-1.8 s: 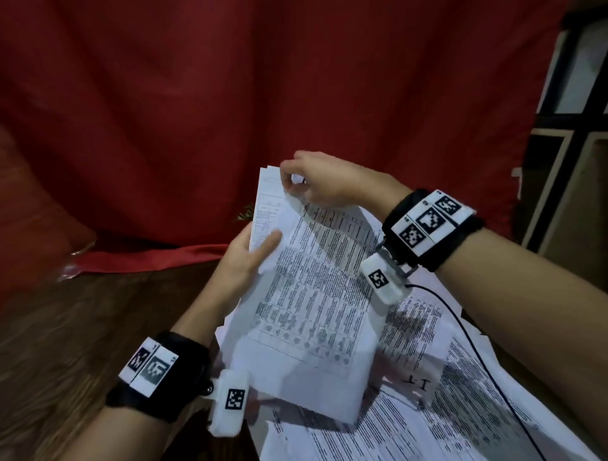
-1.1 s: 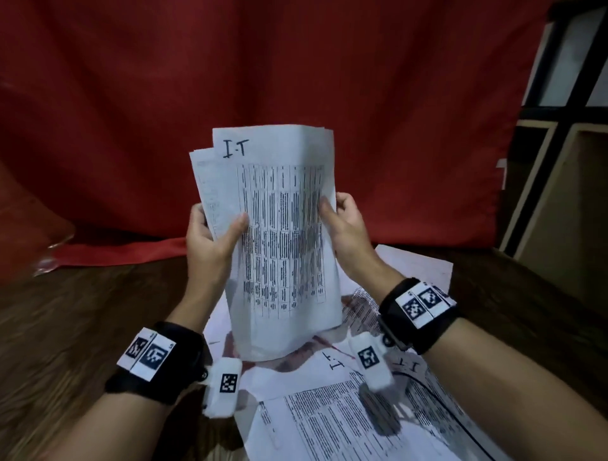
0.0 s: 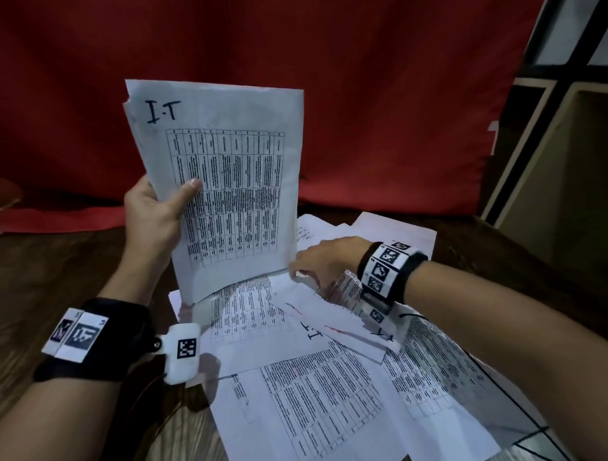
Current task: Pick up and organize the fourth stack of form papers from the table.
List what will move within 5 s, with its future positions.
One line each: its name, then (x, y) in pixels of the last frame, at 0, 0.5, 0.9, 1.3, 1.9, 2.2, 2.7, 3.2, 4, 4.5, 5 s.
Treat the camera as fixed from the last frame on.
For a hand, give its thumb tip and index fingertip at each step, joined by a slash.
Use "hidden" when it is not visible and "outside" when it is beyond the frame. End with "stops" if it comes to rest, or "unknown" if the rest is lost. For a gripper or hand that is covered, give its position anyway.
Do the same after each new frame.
collected stack of forms: (226, 190) (211, 192) (209, 192) (197, 196) (204, 201) (204, 199) (238, 192) (254, 190) (264, 209) (264, 203) (249, 196)
forms marked I.T: (350, 297) (349, 292) (345, 244) (289, 199) (284, 210) (284, 208) (298, 240) (295, 262) (266, 219) (261, 204) (247, 202)
left hand: (196, 182)/(188, 172) (184, 181)/(172, 168) (182, 180)/(174, 170) (214, 196)/(211, 180) (211, 185)/(216, 182) (215, 183)/(218, 180) (210, 182)/(211, 170) (225, 189)/(218, 172) (219, 170)/(206, 149) (233, 167)/(225, 156) (219, 199)/(223, 198)
right hand: (325, 299)/(297, 279) (325, 265)/(330, 263) (347, 185)/(343, 180) (338, 143)/(334, 131) (334, 158)/(329, 148) (336, 159)/(332, 149) (345, 181)/(335, 181) (330, 190)/(320, 193) (318, 173)/(323, 161) (310, 176)/(312, 160) (302, 229)/(296, 211)

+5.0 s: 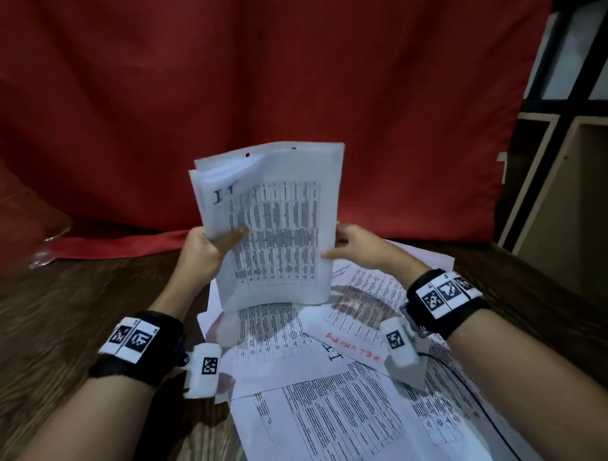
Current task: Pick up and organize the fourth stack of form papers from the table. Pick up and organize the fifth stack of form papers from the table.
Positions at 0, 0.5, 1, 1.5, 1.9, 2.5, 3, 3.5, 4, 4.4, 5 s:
collected stack of forms: (273, 226) (196, 192) (192, 205) (195, 218) (179, 212) (210, 204) (259, 233) (262, 236) (263, 235) (246, 229) (237, 218)
forms marked I.T: (275, 233) (208, 205) (202, 214) (203, 225) (189, 218) (215, 209) hidden hidden hidden hidden hidden
forms marked SECURITY in red: (366, 318) (363, 325) (353, 297) (336, 310) (329, 283) (294, 200) (291, 239) (274, 225) (270, 229) (259, 237) (252, 231)
forms marked I.T: (445, 404) (445, 404) (445, 404) (445, 404) (445, 404) (445, 404) (445, 404) (445, 404) (445, 404) (445, 404) (426, 388)
left hand: (247, 229)/(251, 228) (179, 208)/(175, 200) (177, 216)/(168, 204) (178, 224)/(169, 211) (164, 220)/(156, 210) (236, 220)/(233, 213) (239, 224)/(249, 228) (219, 210)/(210, 203) (237, 218)/(228, 206) (224, 233)/(224, 232) (222, 229)/(219, 221)
right hand: (320, 255)/(314, 239) (337, 327)/(313, 306) (343, 277)/(348, 270) (320, 293)/(319, 279) (323, 256)/(320, 255) (336, 158)/(336, 145) (320, 189)/(317, 184) (313, 200)/(319, 180) (303, 229)/(300, 212) (357, 283)/(356, 276) (417, 344)/(417, 310)

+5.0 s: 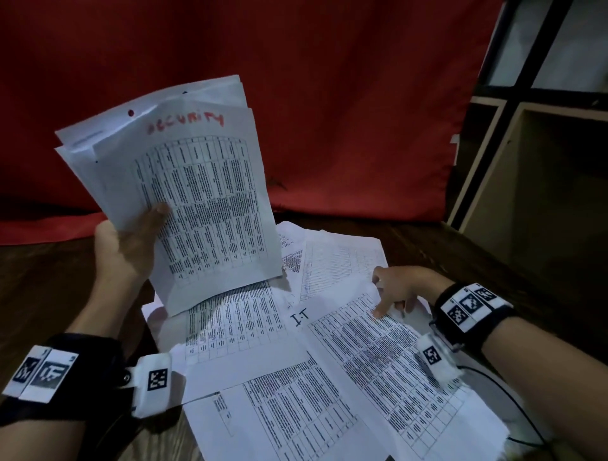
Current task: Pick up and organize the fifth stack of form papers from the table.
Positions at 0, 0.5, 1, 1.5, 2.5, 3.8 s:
collected stack of forms: (185, 195) (178, 194) (178, 195) (164, 190) (190, 195) (240, 207)
forms marked SECURITY in red: (198, 207) (193, 208) (190, 207) (179, 201) (200, 197) hidden
forms marked I.T: (389, 366) (383, 361) (374, 309) (328, 295) (272, 193) (261, 181)
left hand: (167, 207)/(162, 198) (160, 205)/(151, 198) (157, 201)/(147, 197) (146, 201)/(137, 190) (181, 204)/(174, 202) (195, 173)/(183, 151)
right hand: (378, 321)/(377, 288) (379, 311)/(389, 299) (367, 263)/(365, 261) (300, 281)/(292, 286) (304, 170)/(300, 155) (300, 167)/(306, 152)

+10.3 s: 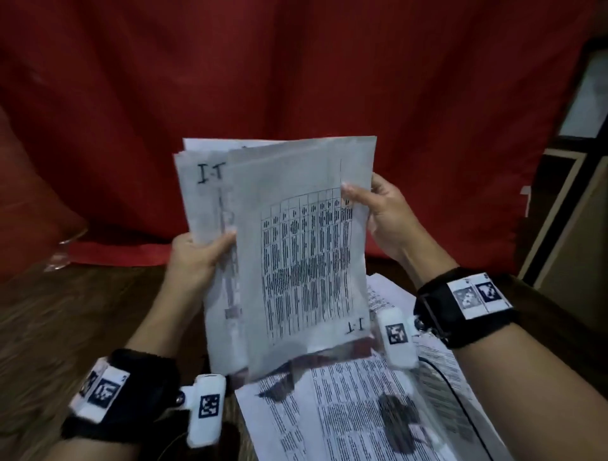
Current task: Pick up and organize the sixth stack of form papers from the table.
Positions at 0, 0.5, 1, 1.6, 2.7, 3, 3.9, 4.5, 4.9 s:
collected stack of forms: (219, 252) (305, 270) (320, 274) (314, 272) (313, 251) (305, 243) (299, 230) (287, 214) (313, 258)
forms marked I.T: (220, 252) hidden hidden hidden (312, 266) (309, 255) (305, 216) (278, 208) (313, 194)
forms marked I.T: (304, 259) (321, 271) (332, 283) (337, 284) (413, 317) (345, 319) (335, 318) (309, 320) (333, 299)
left hand: (233, 242)/(236, 245) (290, 230)/(270, 211) (278, 240)/(285, 246) (271, 242)/(289, 252) (269, 239)/(281, 246) (272, 241)/(281, 247) (307, 285)/(300, 260) (276, 261)/(273, 242) (294, 256)/(289, 243)
right hand: (341, 190)/(339, 179) (360, 204)/(364, 193) (386, 219)/(371, 225) (393, 227)/(391, 235) (339, 298)/(326, 298) (272, 380)/(270, 380) (261, 393)/(261, 398) (369, 258)/(370, 255) (388, 218)/(384, 210)

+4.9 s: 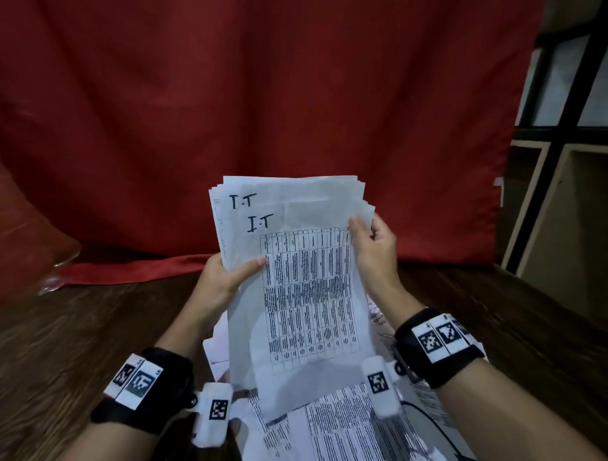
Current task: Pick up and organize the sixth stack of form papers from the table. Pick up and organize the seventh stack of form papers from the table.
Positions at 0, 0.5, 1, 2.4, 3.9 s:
collected stack of forms: (285, 261) (289, 281) (289, 277) (197, 252) (207, 261)
forms marked I.T: (306, 299) (296, 288) (290, 284) (208, 258) (213, 267)
printed table forms: (347, 428) (347, 428) (347, 428) (364, 417) (374, 367)
left hand: (265, 261)/(263, 249) (253, 243)/(241, 222) (254, 223)/(248, 213) (187, 258)/(181, 252) (194, 262)/(193, 255)
right hand: (353, 218)/(350, 211) (340, 225)/(341, 216) (334, 216)/(341, 209) (356, 358)/(371, 320) (348, 322)/(358, 312)

